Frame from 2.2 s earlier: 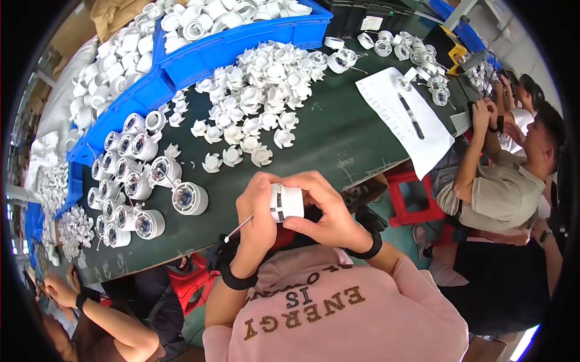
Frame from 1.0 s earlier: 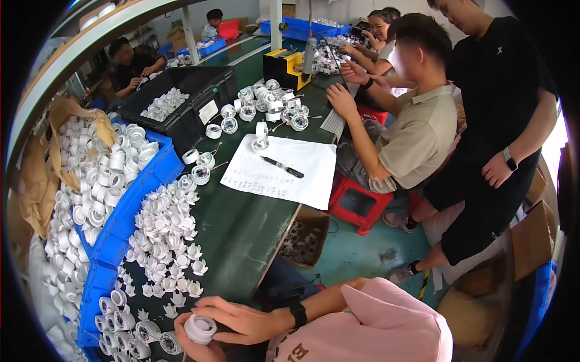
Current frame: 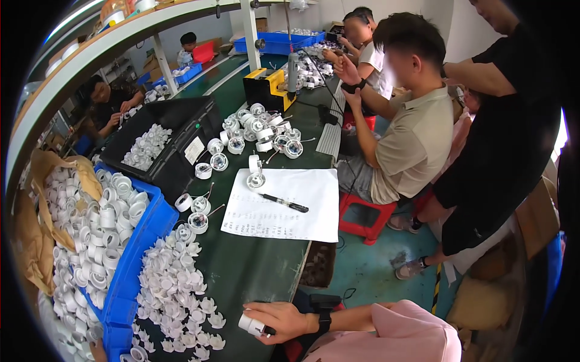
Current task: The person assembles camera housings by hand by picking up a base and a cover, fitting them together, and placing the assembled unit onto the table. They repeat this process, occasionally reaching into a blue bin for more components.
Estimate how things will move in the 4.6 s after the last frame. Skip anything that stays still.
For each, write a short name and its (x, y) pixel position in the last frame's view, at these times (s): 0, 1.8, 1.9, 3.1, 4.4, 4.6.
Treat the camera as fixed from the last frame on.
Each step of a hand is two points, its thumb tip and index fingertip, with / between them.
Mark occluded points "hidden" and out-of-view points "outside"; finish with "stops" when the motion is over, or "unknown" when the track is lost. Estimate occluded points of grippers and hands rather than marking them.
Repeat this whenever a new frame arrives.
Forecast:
white wired camera base: (260, 329) (261, 315) (259, 312) outside hidden hidden
white cylindrical cover: (248, 323) (247, 312) (244, 310) outside hidden hidden
white outer housing with bracket: hidden (193, 358) (193, 358) outside outside outside
left hand: (96, 335)/(92, 332) (118, 316)/(107, 314) (129, 318)/(116, 315) outside outside outside
right hand: (259, 331)/(248, 311) (262, 324)/(250, 302) (258, 321)/(246, 299) outside outside outside

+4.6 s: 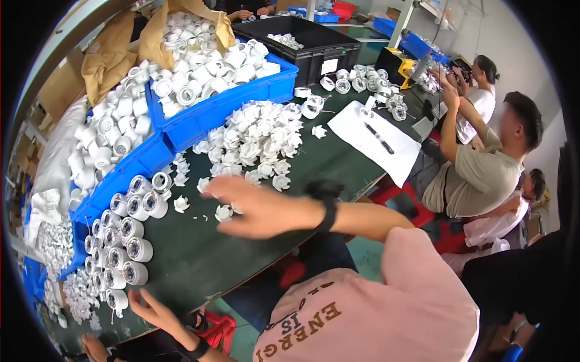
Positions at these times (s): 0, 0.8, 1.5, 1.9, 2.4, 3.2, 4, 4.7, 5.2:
white wired camera base: (313, 106) (318, 133) (339, 147) (326, 159) (327, 161) (324, 161) (254, 249) (255, 240) (258, 247)
white petal-shaped insert: (319, 132) (324, 150) (328, 166) (322, 167) (319, 167) (314, 163) (253, 243) hidden hidden
white cylindrical cover: hidden hidden hidden hidden hidden hidden (228, 77) (269, 231) (271, 239)
left hand: (140, 290)/(131, 289) (236, 250)/(229, 242) (323, 163)/(318, 162) (310, 201)/(307, 194) (300, 221)/(300, 214) (301, 225)/(300, 216) (236, 234)/(247, 228) (247, 231)/(251, 221) (257, 236)/(255, 223)
right hand: (226, 223)/(208, 190) (316, 138)/(315, 122) (339, 150)/(337, 135) (331, 164)/(321, 148) (331, 165)/(320, 150) (326, 168)/(315, 152) (222, 87)/(231, 86) (264, 226)/(262, 218) (268, 235)/(265, 223)

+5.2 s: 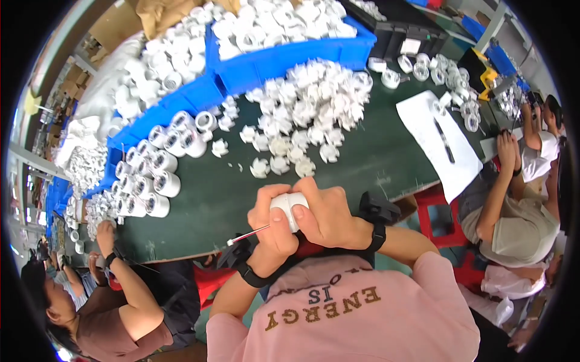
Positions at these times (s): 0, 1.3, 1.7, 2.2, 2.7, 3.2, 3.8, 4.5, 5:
white wired camera base: (280, 214) hidden hidden (358, 179) (348, 190) (333, 209) (308, 226) (269, 198) (207, 213)
white cylindrical cover: (295, 210) hidden (356, 172) (351, 162) (330, 186) (311, 209) (298, 226) hidden hidden
white outer housing with bracket: hidden hidden hidden hidden (292, 197) (280, 210) (286, 227) (274, 198) (213, 213)
left hand: (281, 204)/(286, 188) (186, 62)/(185, 47) (177, 84)/(183, 66) (209, 56)/(201, 33) (321, 218)/(283, 162) (298, 219)/(290, 181) (295, 228)/(293, 202) (274, 191)/(267, 174) (200, 207)/(195, 202)
right hand: (294, 206)/(296, 191) (334, 187)/(355, 157) (339, 187)/(361, 159) (343, 175)/(361, 151) (342, 205)/(340, 165) (329, 237)/(330, 180) (307, 244)/(303, 201) (311, 212)/(305, 181) (468, 88)/(479, 95)

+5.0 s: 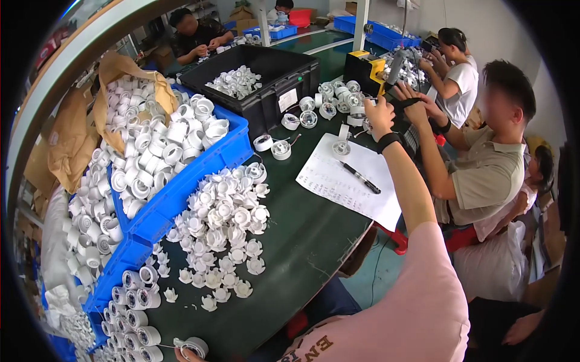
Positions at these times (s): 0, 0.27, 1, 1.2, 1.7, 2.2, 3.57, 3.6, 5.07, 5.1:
white wired camera base: (192, 349) (191, 344) (191, 345) (194, 341) (195, 341) (197, 340) (195, 341) (196, 341) (176, 347) (176, 347)
white outer housing with bracket: (197, 348) (196, 342) (197, 343) (200, 339) (201, 338) (203, 337) (200, 338) (200, 338) (183, 347) (183, 347)
white wired camera base: hidden hidden hidden hidden (327, 145) (320, 133) (280, 251) (280, 252) (221, 336) (224, 335)
white petal-shaped insert: hidden hidden hidden hidden hidden hidden (278, 259) (277, 259) (223, 329) (226, 329)
left hand: (184, 349)/(178, 343) (184, 348)/(180, 341) (186, 347)/(181, 341) (189, 346)/(183, 339) (190, 344)/(183, 338) (192, 344)/(186, 339) (206, 339)/(181, 337) (206, 339)/(181, 337) (199, 332)/(213, 322) (201, 331)/(217, 322)
right hand: (363, 100)/(378, 97) (368, 105)/(378, 106) (304, 111)/(318, 114) (289, 115)/(298, 110) (330, 160)/(331, 132) (318, 142)/(321, 118) (288, 261)/(273, 243) (288, 261)/(272, 244) (226, 326)/(208, 305) (233, 333)/(212, 308)

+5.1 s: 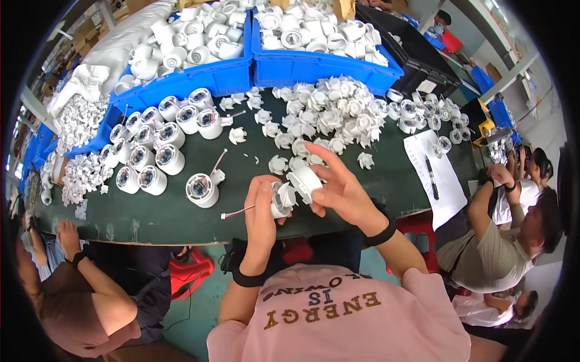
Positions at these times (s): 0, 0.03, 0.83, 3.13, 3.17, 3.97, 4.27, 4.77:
white wired camera base: (277, 201) (281, 201) (317, 224) (357, 214) (347, 217) (345, 228) (342, 216) (232, 203)
white cylindrical cover: (305, 184) (308, 187) (330, 227) (347, 211) (339, 214) (331, 229) (332, 214) hidden
white outer housing with bracket: hidden hidden hidden (304, 204) (305, 210) (318, 226) (325, 208) (229, 201)
white wired camera base: hidden hidden hidden hidden hidden (426, 128) (426, 128) (414, 124)
left hand: (261, 180)/(279, 182) (266, 181)/(283, 185) (307, 205)/(315, 208) (309, 217)/(340, 182) (311, 221)/(340, 187) (320, 224)/(318, 201) (325, 219)/(319, 191) (242, 198)/(225, 182)
right hand: (312, 188)/(304, 159) (317, 197)/(308, 164) (324, 245)/(326, 212) (355, 231)/(353, 188) (348, 236)/(343, 193) (329, 254)/(344, 205) (326, 240)/(344, 201) (401, 127)/(416, 118)

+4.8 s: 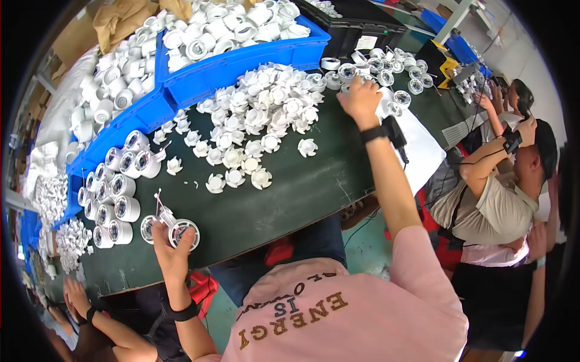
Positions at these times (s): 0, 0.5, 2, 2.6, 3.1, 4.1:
white wired camera base: (184, 235) (163, 214) (158, 215) stops
white outer housing with bracket: (182, 233) (167, 216) stops
white wired camera base: (353, 88) (330, 90) (304, 143) (201, 237) (209, 228) (287, 246)
white petal-shaped insert: (307, 148) (307, 148) hidden (247, 224) (260, 220) hidden
white cylindrical cover: hidden hidden hidden (258, 42) (265, 78) (271, 231)
left hand: (189, 229)/(172, 217) (162, 210)/(148, 208) (251, 221)/(243, 210) (213, 214)/(228, 202) (220, 209)/(237, 205) (245, 213)/(257, 209)
right hand: (341, 95)/(355, 80) (320, 101)/(332, 92) (312, 153)/(307, 137) (248, 51)/(257, 44) (273, 64)/(260, 84) (274, 251)/(261, 217)

